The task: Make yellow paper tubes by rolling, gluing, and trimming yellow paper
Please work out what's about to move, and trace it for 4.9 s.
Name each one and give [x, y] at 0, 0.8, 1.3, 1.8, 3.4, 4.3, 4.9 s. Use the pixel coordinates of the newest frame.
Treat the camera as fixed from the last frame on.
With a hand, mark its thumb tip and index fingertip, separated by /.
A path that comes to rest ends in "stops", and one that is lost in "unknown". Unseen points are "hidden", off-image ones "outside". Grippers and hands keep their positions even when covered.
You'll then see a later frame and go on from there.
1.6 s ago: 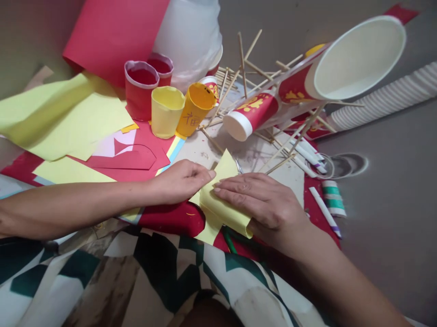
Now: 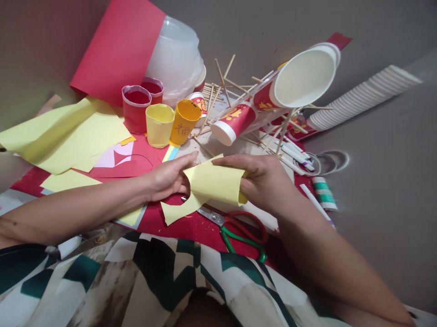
yellow paper tube: [217, 183] [219, 195] [245, 167] [216, 187] [185, 156] [155, 106] [149, 102]
yellow paper sheet with a round notch: [188, 195] [188, 207] [196, 178] [180, 204] [204, 168] [206, 116] [226, 102]
large scissors with green and orange handles: [234, 229] [234, 229] [234, 229] [234, 229] [229, 223] [274, 272] [261, 238]
left hand: [200, 155]/[212, 170] [201, 175]/[203, 189] [194, 149]/[206, 160] unknown
right hand: [226, 173]/[208, 166] [240, 188]/[198, 180] [246, 168]/[225, 155] [230, 173]/[194, 172] [247, 239]/[236, 225] [263, 287]/[257, 260] [247, 251]/[237, 243]

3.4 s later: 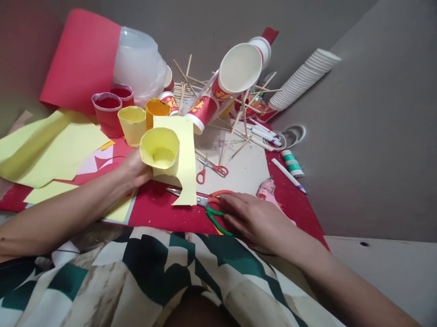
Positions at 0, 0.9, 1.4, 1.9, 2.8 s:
yellow paper tube: [160, 151] [120, 109] [109, 105] [121, 115] [141, 131]
yellow paper sheet with a round notch: [179, 159] [167, 111] [174, 97] [182, 99] [199, 101]
large scissors with green and orange handles: [210, 203] [248, 233] [224, 202] [215, 193] [220, 191]
left hand: [169, 143]/[171, 143] [127, 105]/[128, 81] [122, 95]/[127, 64] unknown
right hand: [228, 214]/[218, 205] [243, 249]/[238, 230] [216, 216]/[214, 216] [199, 207]/[204, 206] [208, 204]/[196, 204]

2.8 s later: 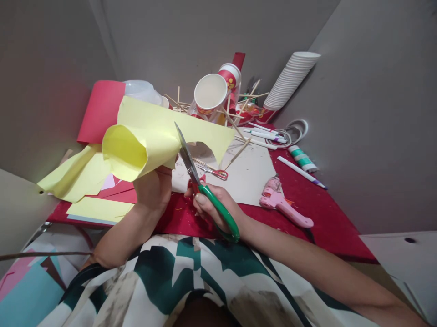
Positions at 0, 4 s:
yellow paper tube: [138, 151] [147, 180]
yellow paper sheet with a round notch: [174, 125] [164, 128]
large scissors with green and orange handles: [203, 188] [217, 202]
left hand: [148, 142]/[153, 141] [147, 143]/[152, 152]
right hand: [191, 198]/[190, 203] [209, 217]/[217, 219]

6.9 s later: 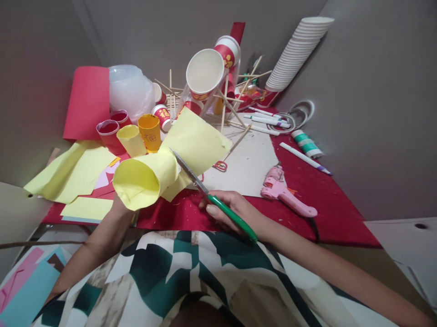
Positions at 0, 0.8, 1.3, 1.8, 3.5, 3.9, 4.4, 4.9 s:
yellow paper tube: hidden [148, 188] [122, 165] [93, 139] [98, 142] [130, 186] [172, 245] [179, 161]
yellow paper sheet with a round notch: hidden [200, 163] [199, 166] [197, 169] [186, 170] [179, 173] [62, 180] [62, 180]
large scissors with green and orange handles: [210, 197] [210, 200] [208, 202] [204, 187] [298, 155] stops
right hand: [200, 214]/[212, 214] [199, 216]/[201, 214] [199, 218]/[214, 220] [192, 199]/[209, 205] [220, 179]/[211, 167] [186, 166]/[184, 162] [104, 161]/[104, 157] [222, 171]/[223, 173]

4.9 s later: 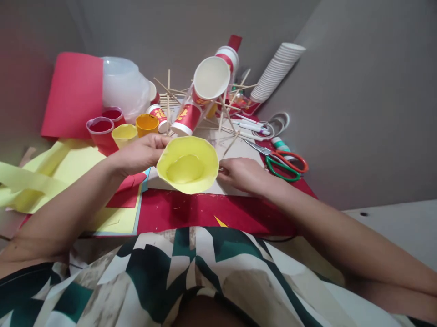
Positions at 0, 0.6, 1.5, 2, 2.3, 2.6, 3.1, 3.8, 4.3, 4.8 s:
yellow paper tube: [188, 164] [207, 185] [202, 195] [198, 162] [199, 163] [200, 163] [201, 162] [203, 158] stops
small red scissors: hidden [265, 168] [325, 195] [286, 203] [285, 203] [318, 177] [281, 142] [249, 163] [214, 168] [272, 132]
pink glue gun: [269, 193] [269, 193] [269, 193] [269, 193] [266, 195] [290, 171] [266, 142] [279, 136] stops
left hand: [180, 161]/[175, 154] [188, 151]/[188, 151] [203, 202]/[229, 183] [212, 170]/[200, 127] [206, 181]/[201, 134] [206, 181]/[201, 136] [205, 176]/[201, 136] [220, 174]/[215, 127] [232, 185]/[228, 172] [261, 117]/[247, 129]
right hand: [220, 173]/[220, 175] [264, 171]/[267, 172] [315, 193]/[325, 184] [280, 195]/[283, 193] [277, 193]/[283, 191] [301, 167]/[311, 170] [279, 135]/[278, 133] [255, 162]/[253, 166] [222, 190]/[227, 198] [256, 143]/[247, 155]

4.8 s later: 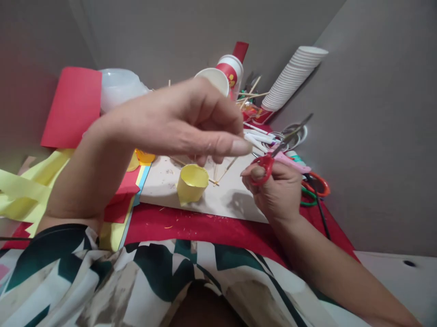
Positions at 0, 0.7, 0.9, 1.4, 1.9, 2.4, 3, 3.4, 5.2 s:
yellow paper tube: [193, 183] [202, 180] [204, 179] [204, 170] [208, 176] [209, 178] [207, 174] [213, 176] [224, 183]
small red scissors: [274, 154] [253, 165] [250, 170] [253, 161] [253, 162] [236, 186] [266, 169] [256, 156] hidden
left hand: [246, 149]/[235, 157] [203, 195]/[197, 199] [202, 191]/[198, 196] [204, 179]/[190, 185] [199, 203]/[214, 186] unknown
right hand: [255, 167]/[246, 177] [227, 174]/[228, 182] [224, 177]/[223, 180] [229, 168]/[229, 174] [230, 169]/[226, 175] [223, 192]/[214, 178] [233, 181]/[229, 168] [233, 164]/[230, 167] unknown

